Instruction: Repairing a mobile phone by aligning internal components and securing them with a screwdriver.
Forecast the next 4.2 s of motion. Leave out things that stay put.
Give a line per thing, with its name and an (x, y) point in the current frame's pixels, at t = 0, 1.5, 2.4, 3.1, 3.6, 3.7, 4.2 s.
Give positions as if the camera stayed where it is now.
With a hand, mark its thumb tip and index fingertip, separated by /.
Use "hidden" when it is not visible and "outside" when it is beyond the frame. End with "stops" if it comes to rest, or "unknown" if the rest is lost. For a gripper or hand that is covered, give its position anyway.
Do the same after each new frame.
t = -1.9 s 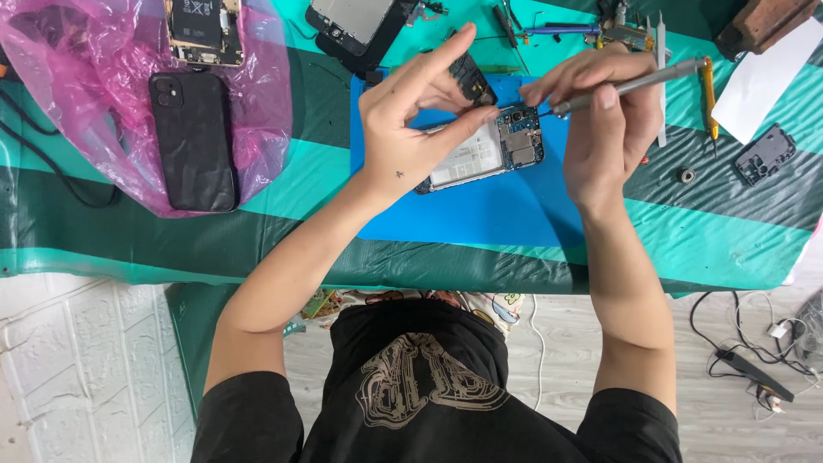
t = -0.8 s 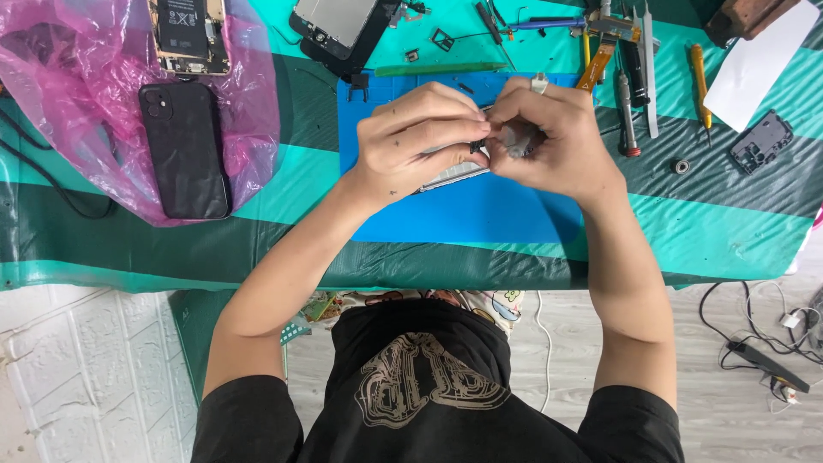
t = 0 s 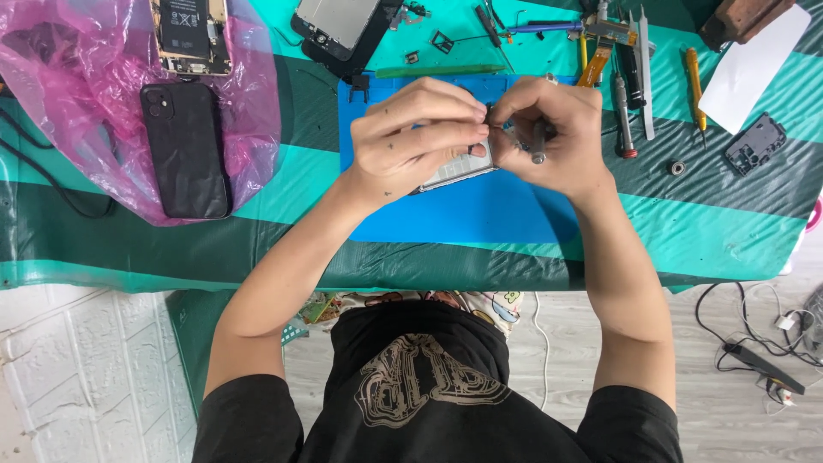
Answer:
small black speaker module: (489, 118) (492, 102) (496, 111) (490, 102) (485, 113) (485, 112) (485, 104)
silver precision screwdriver: (538, 141) (530, 143) (524, 137) (524, 134) (516, 136) (514, 138) (508, 138)
left hand: (485, 143)/(485, 132) (474, 137)/(479, 124) (492, 130)/(493, 126) (479, 116)/(471, 127) (480, 118)/(477, 131) (479, 117)/(474, 128) (470, 118)/(463, 122)
right hand: (486, 124)/(498, 126) (496, 110)/(504, 113) (491, 110)/(496, 115) (494, 103)/(502, 110) (502, 104)/(498, 108) stops

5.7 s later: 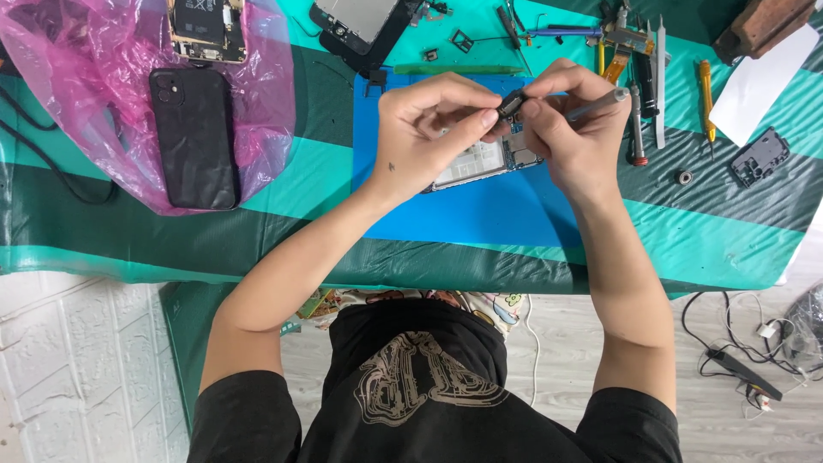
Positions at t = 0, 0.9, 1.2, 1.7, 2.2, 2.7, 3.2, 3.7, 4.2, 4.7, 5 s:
small black speaker module: (507, 109) (497, 129) (504, 115) (496, 108) (471, 96) (489, 107) stops
silver precision screwdriver: (592, 108) (584, 76) (566, 89) (562, 90) (557, 90) (608, 59) (566, 63) (570, 63) (584, 59) (579, 66) (602, 70)
left hand: (491, 117)/(497, 105) (489, 130)/(510, 75) (504, 131)/(496, 79) (493, 114)/(488, 93) (475, 87)/(477, 57) (492, 110)/(495, 68) (491, 111)/(498, 69) (492, 110)/(497, 71) (495, 110)/(500, 70) (495, 113)/(500, 72) (489, 109)/(506, 77)
right hand: (526, 96)/(526, 94) (555, 61)/(555, 54) (555, 69)/(571, 52) (506, 117)/(508, 106) (556, 91)/(565, 77) (614, 55)/(632, 36) (574, 62)/(591, 44) (583, 59)/(598, 47) (604, 49)/(607, 50) (600, 51)/(608, 51) (599, 44)/(599, 44)

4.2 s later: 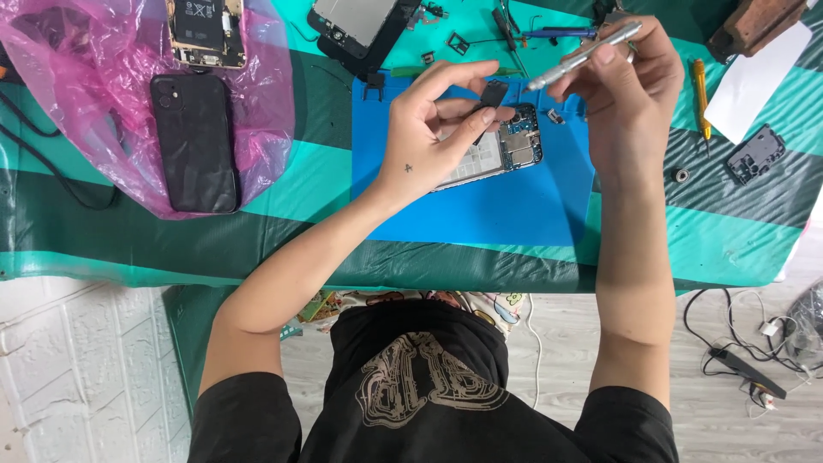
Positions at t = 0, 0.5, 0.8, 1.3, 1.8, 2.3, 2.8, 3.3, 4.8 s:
small black speaker module: (486, 109) (486, 107) (489, 110) (479, 111) (487, 113) (502, 120) (479, 116) (498, 95) (497, 97)
silver precision screwdriver: (577, 60) (573, 67) (596, 70) (587, 59) (577, 67) (564, 77) stops
left hand: (491, 112)/(495, 72) (491, 114)/(495, 74) (485, 110)/(501, 79) (492, 114)/(503, 93) (497, 117)/(500, 105) (491, 106)/(510, 106) (485, 104)/(490, 109) (487, 109)/(491, 81) (485, 96)/(488, 93)
right hand: (597, 50)/(601, 51) (594, 52)/(601, 52) (593, 45)/(593, 45) (566, 51)/(581, 40) (557, 70)/(546, 74) (493, 124)/(488, 129) (485, 138)/(484, 155) (505, 115)/(498, 135) (520, 100)/(519, 98)

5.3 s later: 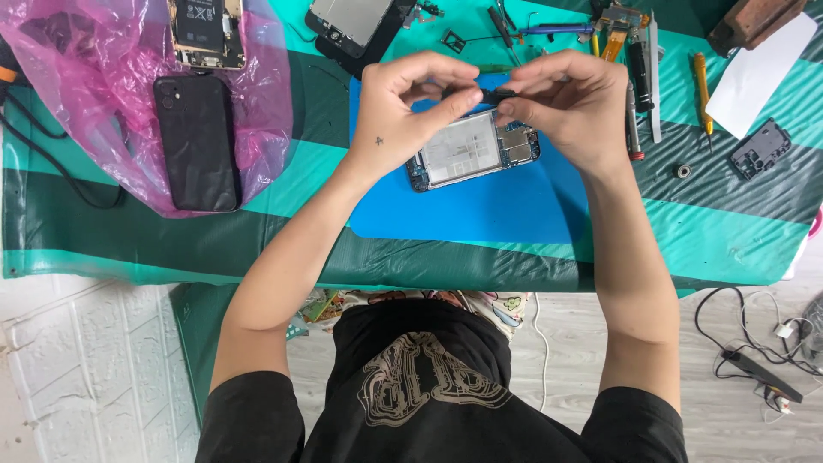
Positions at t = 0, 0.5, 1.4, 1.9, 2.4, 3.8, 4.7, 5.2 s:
small black speaker module: (482, 96) (478, 102) (504, 147) (639, 115) (627, 115) (639, 109) (628, 93) (624, 86)
left hand: (480, 99)/(478, 79) (480, 107)/(482, 85) (537, 171)/(518, 114) (689, 171)/(708, 64) (670, 168)/(658, 86) (683, 149)/(662, 109) (684, 143)/(653, 82) (684, 135)/(652, 60)
right hand: (501, 107)/(513, 81) (502, 121)/(511, 89) (543, 168)/(565, 137) (678, 152)/(751, 87) (668, 148)/(734, 78) (666, 140)/(732, 82) (661, 125)/(723, 49) (656, 124)/(723, 41)

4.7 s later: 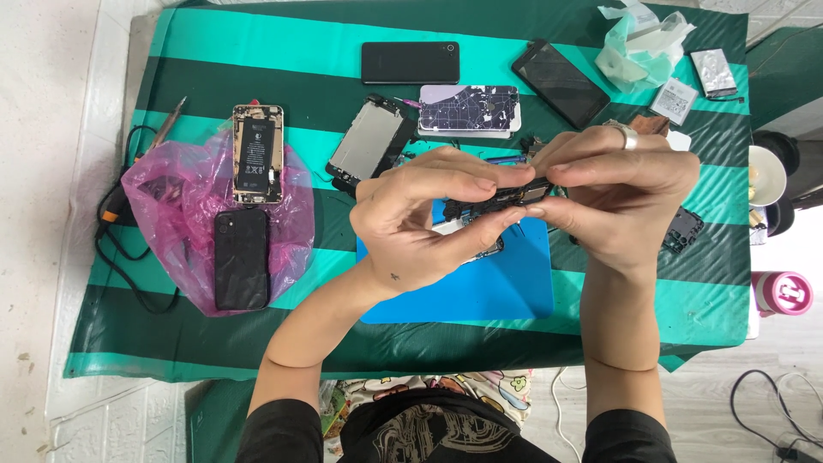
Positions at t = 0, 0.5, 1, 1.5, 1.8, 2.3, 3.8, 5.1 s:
small black speaker module: (499, 199) (496, 196) (495, 195) (503, 209) (507, 212) (502, 186) (426, 229) (474, 257)
open phone chassis with blue circuit board: (460, 231) (460, 231) (460, 231) (460, 231) (460, 231) (460, 231) (460, 231) (402, 166)
left hand: (525, 220)/(486, 194) (522, 217)/(483, 186) (521, 214)/(483, 183) (531, 203)/(502, 180) (526, 195)/(502, 182) (525, 194)/(500, 160) (448, 220)/(457, 204) (402, 194)/(371, 144)
right hand: (532, 214)/(551, 174) (530, 214)/(550, 170) (527, 210)/(547, 168) (515, 196)/(537, 157) (514, 193)/(534, 156) (513, 192)/(535, 149) (516, 215)/(515, 173) (478, 265)/(473, 251)

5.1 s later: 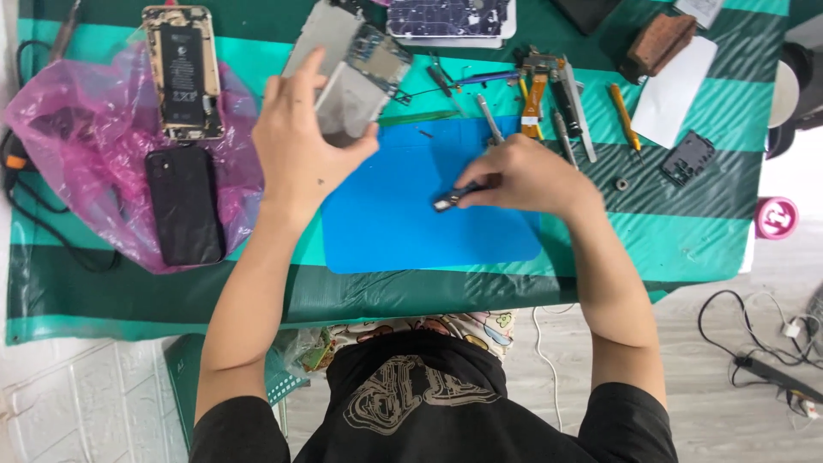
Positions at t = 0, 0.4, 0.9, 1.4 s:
open phone chassis with blue circuit board: (359, 85) (331, 72) (332, 77) (335, 85)
left hand: (370, 123)/(323, 56) (343, 102)/(294, 51) (322, 81)/(279, 50) (106, 91)/(74, 62)
right hand: (460, 206)/(455, 190) (570, 81)/(580, 87) (573, 102)/(576, 103) (575, 99)/(582, 101)

